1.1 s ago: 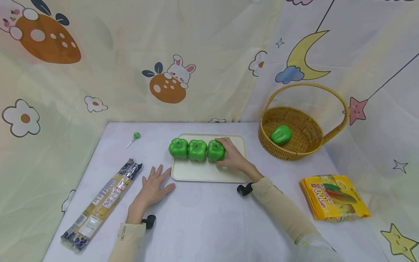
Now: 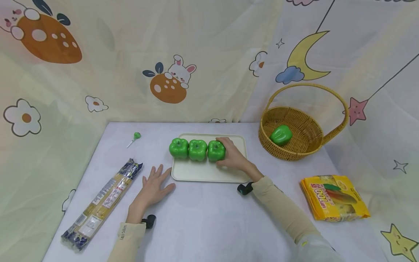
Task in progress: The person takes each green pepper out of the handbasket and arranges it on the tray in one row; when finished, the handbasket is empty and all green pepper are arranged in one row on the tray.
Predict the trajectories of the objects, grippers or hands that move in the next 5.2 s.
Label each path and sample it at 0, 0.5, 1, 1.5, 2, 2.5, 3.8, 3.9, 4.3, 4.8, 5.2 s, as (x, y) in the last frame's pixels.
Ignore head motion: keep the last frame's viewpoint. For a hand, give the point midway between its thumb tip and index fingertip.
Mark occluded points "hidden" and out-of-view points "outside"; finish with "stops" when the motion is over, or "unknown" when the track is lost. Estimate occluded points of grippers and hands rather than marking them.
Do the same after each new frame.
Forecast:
right hand: (218, 152) (217, 152) (219, 151) (232, 146) (262, 129) (279, 123) (287, 119) (286, 119) (283, 122) (282, 125) (280, 126)

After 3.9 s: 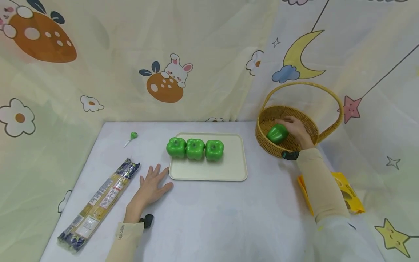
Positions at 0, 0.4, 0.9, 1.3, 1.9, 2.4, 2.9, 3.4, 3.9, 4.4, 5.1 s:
green bell pepper: (277, 133) (277, 134) (277, 133) (276, 133) (278, 130) (273, 123) (259, 129) (249, 139) (240, 148) (236, 151) (233, 150)
right hand: (282, 118) (280, 121) (278, 124) (277, 125) (278, 121) (275, 113) (257, 123) (244, 136) (234, 149) (230, 154) (228, 151)

